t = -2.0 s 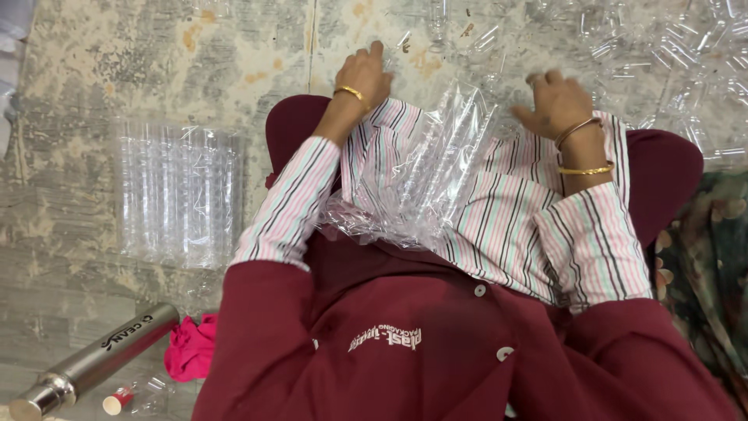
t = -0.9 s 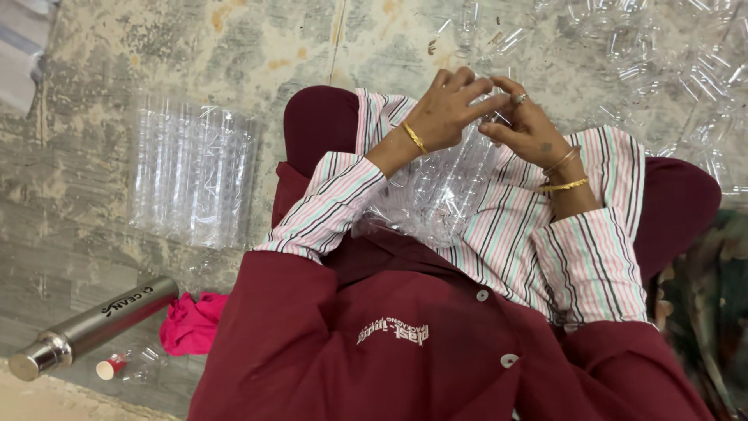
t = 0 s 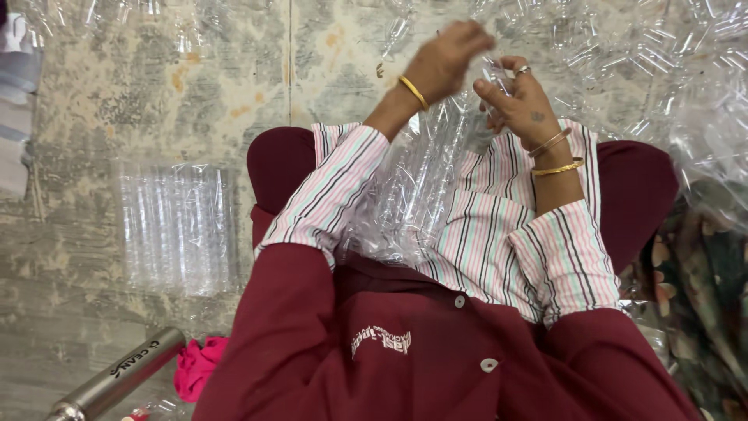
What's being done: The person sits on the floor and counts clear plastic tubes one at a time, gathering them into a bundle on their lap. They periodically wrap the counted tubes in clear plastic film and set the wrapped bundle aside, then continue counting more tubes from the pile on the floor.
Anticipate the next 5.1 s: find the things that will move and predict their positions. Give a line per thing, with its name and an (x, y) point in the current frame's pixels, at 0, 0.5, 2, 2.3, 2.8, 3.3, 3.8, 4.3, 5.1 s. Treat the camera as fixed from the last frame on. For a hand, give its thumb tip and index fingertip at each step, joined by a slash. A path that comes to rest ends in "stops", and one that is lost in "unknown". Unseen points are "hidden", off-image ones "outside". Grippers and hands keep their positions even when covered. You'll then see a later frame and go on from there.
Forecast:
bunch of clear plastic tubes: (497, 80) (551, 52) (611, 52) (666, 56) (567, 60) (634, 62) (610, 68) (566, 49) (574, 58)
left hand: (468, 53)/(489, 32) (469, 69)/(477, 48) (525, 14)/outside (540, 45)/(552, 30) (531, 26)/(550, 11) (552, 18)/outside (491, 23)/outside (495, 32)/(516, 3) (458, 38)/(472, 6)
right hand: (484, 83)/(499, 63) (551, 46)/(538, 47) (659, 41)/(598, 32) (713, 60)/(655, 36) (619, 42)/(558, 42) (685, 58)/(635, 37) (662, 51)/(619, 36) (606, 37)/(549, 32) (626, 35)/(563, 32)

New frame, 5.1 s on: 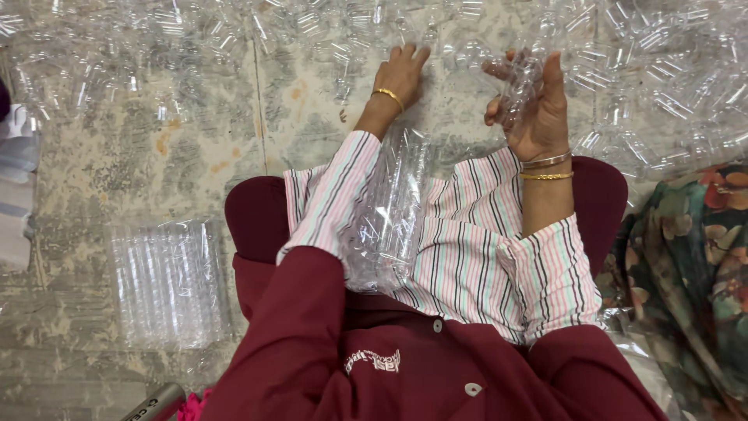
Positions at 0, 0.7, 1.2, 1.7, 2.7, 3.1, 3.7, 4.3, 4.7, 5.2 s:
clear plastic bag of tubes: (388, 213) (388, 213) (388, 213) (388, 213) (388, 213) (388, 213) (388, 213) (401, 197) (362, 179) (351, 185)
bunch of clear plastic tubes: (524, 82) (517, 79) (507, 80) (480, 88) (498, 91) (381, 105) (397, 133) (319, 207) (335, 177) hidden
left hand: (422, 74)/(430, 44) (406, 55)/(430, 1) (362, 13)/outside (398, 23)/(410, 18) (274, 31)/outside (329, 84)/(346, 42) (354, 201)/(343, 158) (288, 252)/(274, 218) (322, 244)/(291, 223) (327, 211)/(308, 195)
right hand: (565, 57)/(510, 60) (559, 57)/(504, 61) (546, 54)/(493, 57) (514, 67)/(467, 81) (526, 69)/(475, 88) (419, 144)/(414, 134) (406, 130)/(400, 136) (423, 187)/(379, 169) (352, 237)/(291, 226) (335, 254)/(269, 250)

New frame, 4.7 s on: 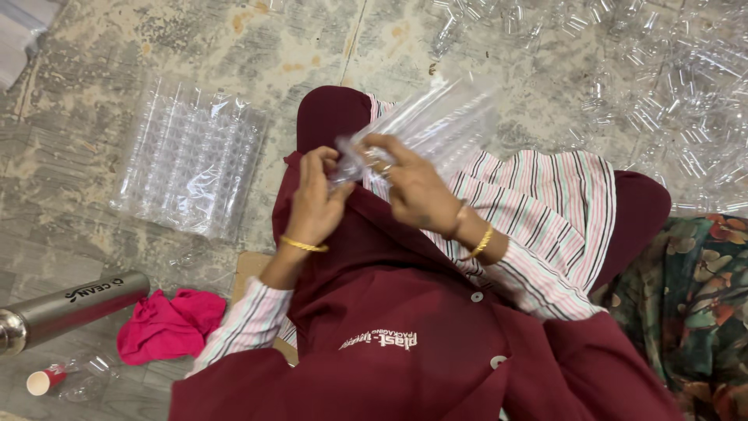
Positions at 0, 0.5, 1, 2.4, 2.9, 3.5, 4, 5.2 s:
clear plastic bag of tubes: (423, 134) (408, 137) (402, 163) (432, 151) (426, 166) (427, 168) (428, 166) (433, 166)
left hand: (351, 186)/(331, 154) (364, 158)/(354, 136) (346, 171)/(343, 165) (409, 213)/(433, 197) (404, 225)/(428, 209) (410, 222)/(433, 206) (415, 220)/(435, 205) (418, 220)/(436, 204)
right hand: (396, 183)/(352, 146) (374, 193)/(323, 160) (574, 173)/(587, 150) (493, 200)/(492, 170) (481, 203)/(473, 190) (495, 191)/(497, 179) (487, 188)/(502, 179) (526, 184)/(551, 164)

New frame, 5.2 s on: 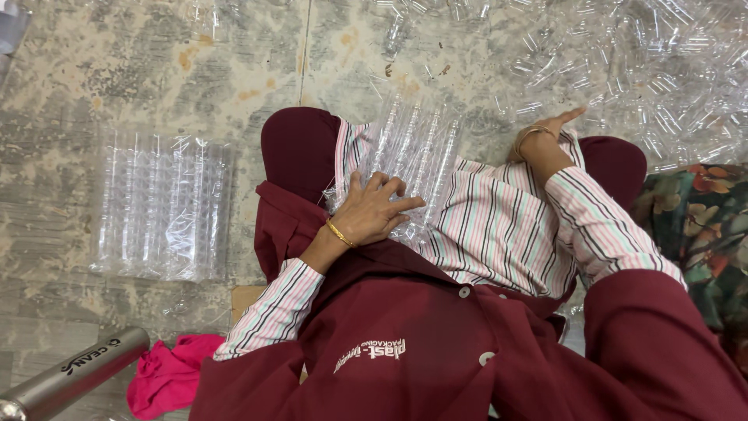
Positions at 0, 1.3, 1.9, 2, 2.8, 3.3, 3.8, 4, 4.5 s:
bunch of clear plastic tubes: hidden (529, 87) (477, 93) (481, 91) (494, 81) (497, 86) (484, 74) (490, 69) (501, 64)
left hand: (406, 220)/(421, 201) (383, 59)/(372, 41) (411, 41)/(438, 11) (399, 37)/(419, 11) (466, 26)/(472, 20) (444, 64)/(453, 45) (472, 46)/(470, 37) (459, 22)/outside (500, 43)/(503, 5)
right hand: (508, 161)/(529, 137) (508, 93)/(531, 63) (468, 108)/(472, 86) (473, 108)/(478, 84) (494, 71)/(482, 78) (504, 67)/(488, 78) (485, 73)/(479, 69) (503, 64)/(481, 66) (529, 61)/(485, 63)

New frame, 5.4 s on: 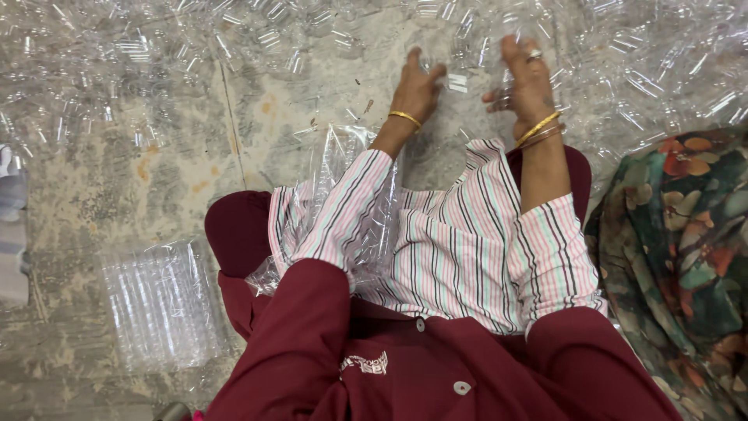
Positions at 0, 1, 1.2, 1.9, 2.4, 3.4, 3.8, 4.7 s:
bunch of clear plastic tubes: (514, 58) (557, 51) (558, 51) (536, 57) (564, 57) (521, 55) (499, 67) (331, 123)
left hand: (443, 78)/(452, 54) (486, 74)/(504, 30) (447, 61)/(484, 24) (486, 14)/(468, 27) unknown
right hand: (510, 39)/(519, 38) (610, 30)/(560, 18) (614, 30)/(567, 15) (580, 25)/(531, 21) (616, 36)/(566, 24) (564, 32)/(510, 32) (541, 52)/(484, 55) (406, 170)/(401, 141)

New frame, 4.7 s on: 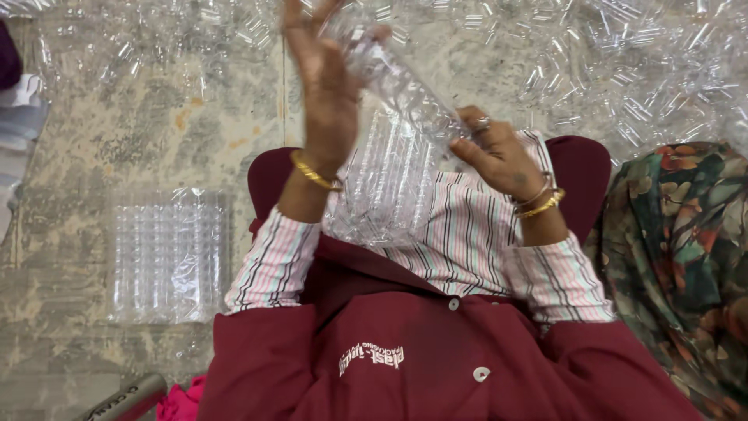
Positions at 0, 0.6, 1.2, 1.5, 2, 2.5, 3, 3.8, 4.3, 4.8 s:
clear plastic bag of tubes: (386, 181) (386, 181) (376, 171) (353, 170) (345, 166) (350, 182) (345, 178) (437, 105) (460, 99) (455, 97)
bunch of clear plastic tubes: (400, 84) (358, 169) (316, 213) hidden hidden hidden hidden hidden hidden hidden
left hand: (351, 51)/(357, 10) (336, 209)/(323, 178) (289, 266)/(270, 241) (310, 240)/(292, 215) (296, 196)/(270, 182) (304, 207)/(293, 207) (280, 188)/(255, 180) (332, 85)/(334, 68) (411, 85)/(397, 54) (373, 43)/(386, 53)
right hand: (452, 141)/(443, 123) (363, 234)/(345, 229) (377, 183)/(332, 164) (315, 248)/(272, 230) (304, 248)/(245, 228) (324, 202)/(314, 153) (329, 301)/(294, 265) (545, 89)/(567, 96) (543, 61)/(581, 67) (537, 54)/(532, 69)

